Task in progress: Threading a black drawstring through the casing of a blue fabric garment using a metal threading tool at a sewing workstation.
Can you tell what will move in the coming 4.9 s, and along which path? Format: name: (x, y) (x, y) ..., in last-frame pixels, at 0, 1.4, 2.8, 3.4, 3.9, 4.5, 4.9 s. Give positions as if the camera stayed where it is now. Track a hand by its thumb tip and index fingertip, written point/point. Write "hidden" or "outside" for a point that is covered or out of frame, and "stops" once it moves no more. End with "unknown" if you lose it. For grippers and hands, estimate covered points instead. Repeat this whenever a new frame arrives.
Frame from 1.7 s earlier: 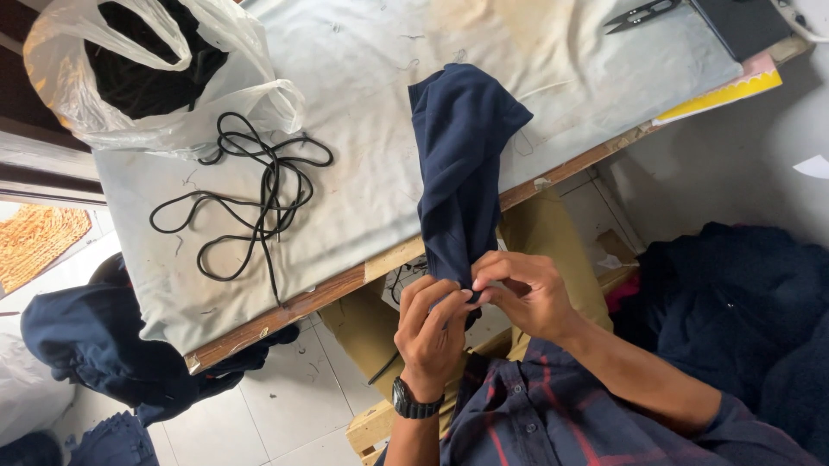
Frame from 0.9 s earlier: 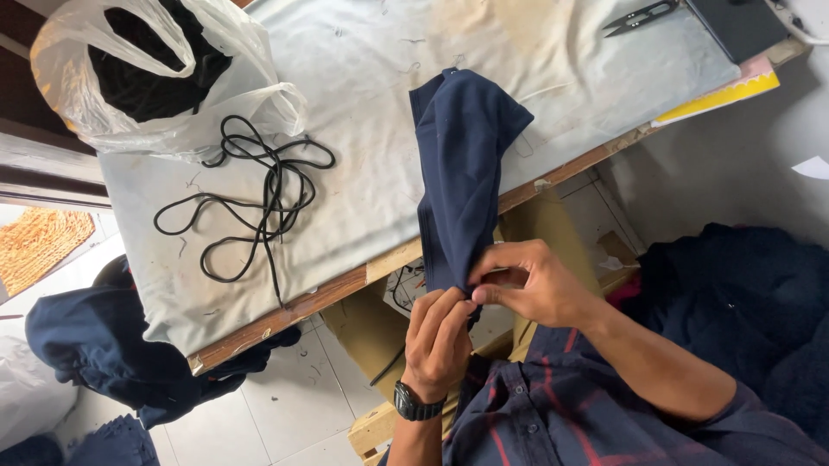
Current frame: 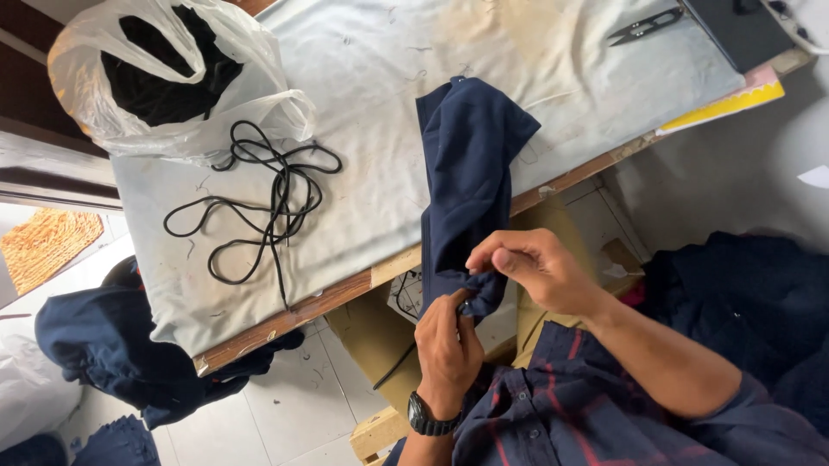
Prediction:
left hand: (458, 310)/(468, 295) (455, 293)/(456, 302) (460, 299)/(466, 299) (454, 301)/(457, 294) (457, 303)/(453, 290) (461, 301)/(456, 305) (475, 303)/(458, 298)
right hand: (490, 256)/(468, 269) (467, 291)/(460, 277) (471, 304)/(472, 297) (469, 310)/(467, 299) (466, 307)/(461, 302) (472, 293)/(459, 280) (470, 281)/(478, 293)

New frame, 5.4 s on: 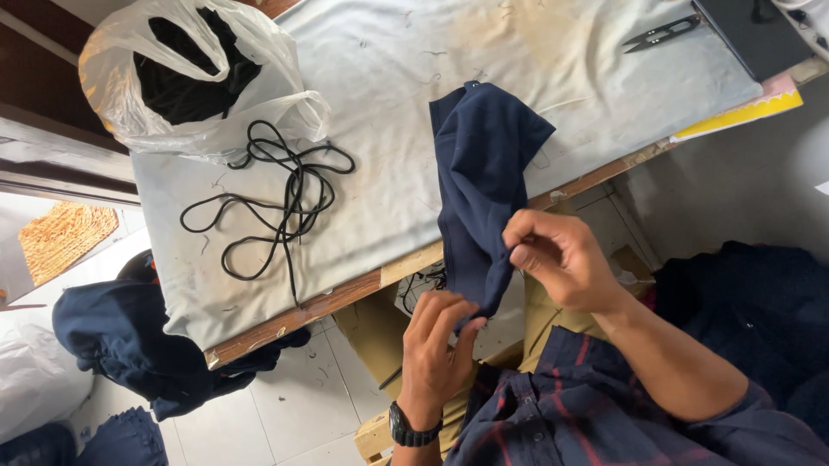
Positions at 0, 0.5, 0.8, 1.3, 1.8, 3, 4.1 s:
left hand: (481, 316)/(475, 311) (471, 291)/(466, 288) (483, 296)/(482, 299) (480, 304)/(483, 295) (477, 300)/(486, 309) (489, 303)/(479, 283) (479, 285)/(493, 285)
right hand: (510, 249)/(518, 261) (478, 316)/(473, 274) (482, 306)/(486, 291) (486, 308)/(490, 297) (493, 307)/(494, 290) (502, 295)/(495, 297) (498, 283)/(483, 270)

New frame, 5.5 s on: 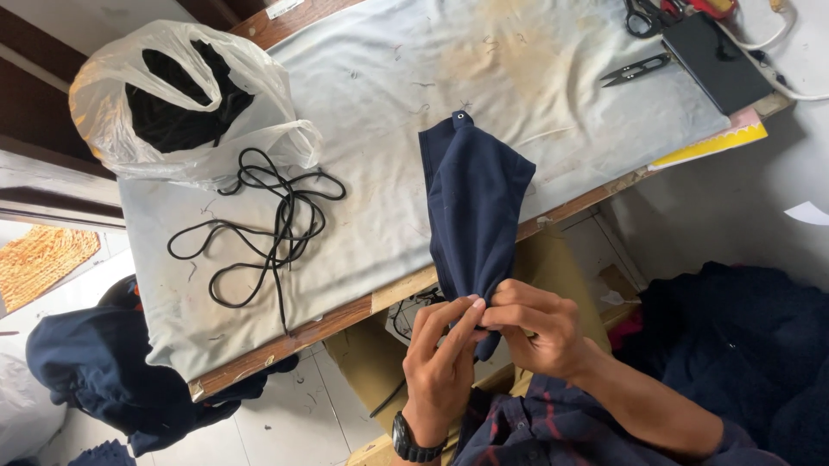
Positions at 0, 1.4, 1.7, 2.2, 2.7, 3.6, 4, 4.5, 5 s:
left hand: (466, 320)/(482, 302) (464, 335)/(471, 343) (467, 325)/(464, 327) (467, 330)/(480, 326) (458, 326)/(465, 326) (451, 333)/(461, 332) (465, 332)/(469, 330) (467, 328)/(467, 328) (475, 336)/(482, 336)
right hand: (493, 309)/(482, 321) (487, 343)/(476, 333) (481, 339)/(477, 339) (483, 338)/(484, 317) (481, 330)/(477, 320) (469, 352)/(470, 326) (467, 346)/(483, 339) (483, 347)/(483, 338) (492, 341)/(494, 321)

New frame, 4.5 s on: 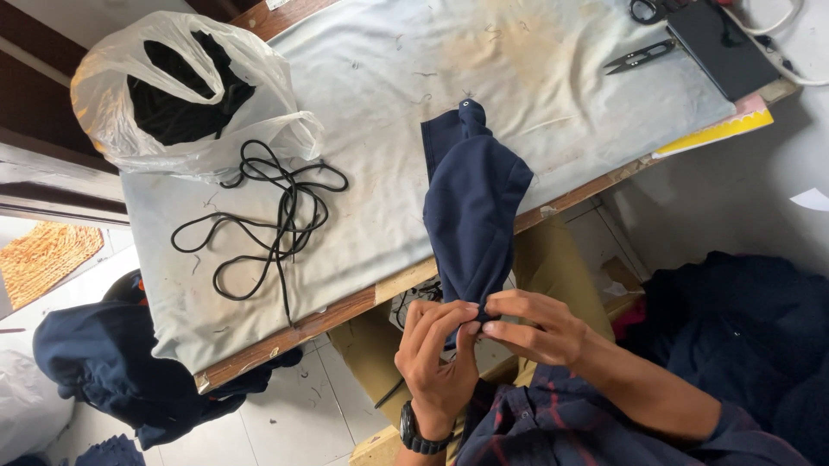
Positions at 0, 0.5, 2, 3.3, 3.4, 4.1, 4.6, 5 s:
left hand: (472, 314)/(472, 314) (480, 322)/(487, 321) (494, 345)/(464, 330) (462, 338)/(480, 331) (455, 340)/(474, 333) (476, 313)/(474, 313) (463, 305)/(467, 316) (461, 300)/(466, 309)
right hand: (488, 335)/(488, 325) (497, 327)/(499, 308) (486, 311)/(496, 317) (483, 293)/(480, 296) (487, 286)/(488, 293) (479, 314)/(473, 305) (476, 336)/(491, 292) (487, 304)/(476, 296)

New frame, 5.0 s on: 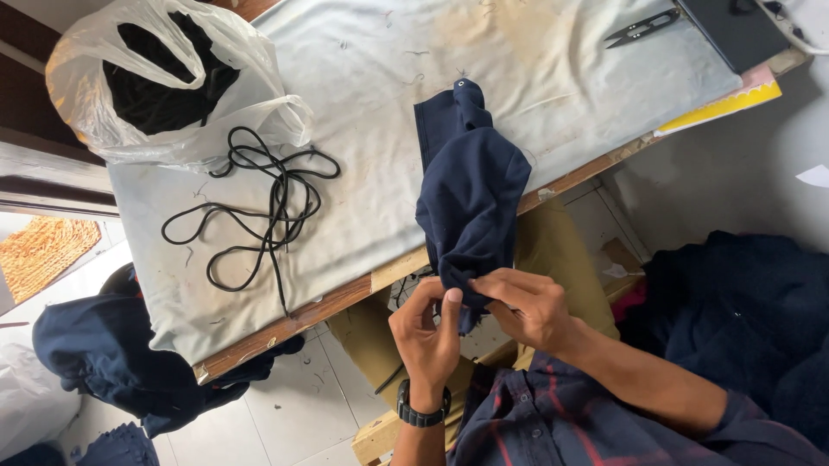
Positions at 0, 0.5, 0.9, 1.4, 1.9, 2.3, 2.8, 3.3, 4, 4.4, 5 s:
left hand: (456, 288)/(462, 298) (479, 303)/(474, 296) (499, 309)/(489, 298) (473, 295)/(474, 292) (468, 300)/(477, 304) (468, 299)/(467, 305) (484, 318)/(483, 322) (480, 315)/(482, 316) (479, 314)/(485, 309) (473, 318)/(485, 315) (469, 306)/(474, 307)
right hand: (484, 292)/(473, 283) (488, 317)/(506, 289) (490, 290)/(500, 287) (489, 314)/(488, 284) (489, 312)/(491, 298) (486, 312)/(478, 300) (499, 320)/(495, 303) (495, 317)/(489, 313) (499, 301)/(500, 304) (499, 321)/(493, 306) (487, 310)/(481, 302)

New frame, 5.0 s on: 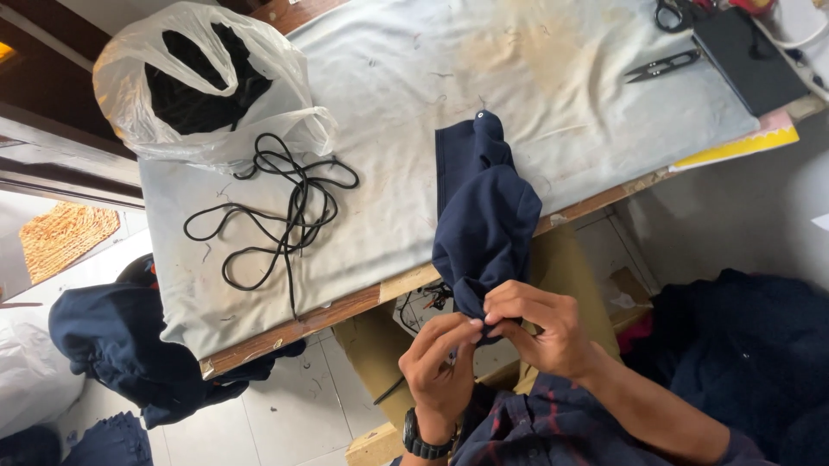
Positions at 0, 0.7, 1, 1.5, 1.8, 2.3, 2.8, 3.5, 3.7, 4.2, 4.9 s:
left hand: (473, 325)/(479, 326) (485, 333)/(489, 340) (472, 326)/(479, 333) (471, 341)/(484, 345) (469, 336)/(479, 333) (471, 344)/(476, 341) (467, 333)/(474, 330) (465, 348)/(462, 337) (465, 341)/(479, 340) (478, 354)/(473, 350) (457, 327)/(465, 324)
right hand: (492, 331)/(486, 322) (502, 338)/(496, 328) (492, 334)/(491, 330) (499, 337)/(488, 334) (494, 337)/(496, 336) (486, 339)/(488, 321) (481, 342)/(481, 340) (479, 341)/(472, 346) (481, 347)/(489, 339) (473, 353)/(475, 346) (476, 336)/(475, 336)

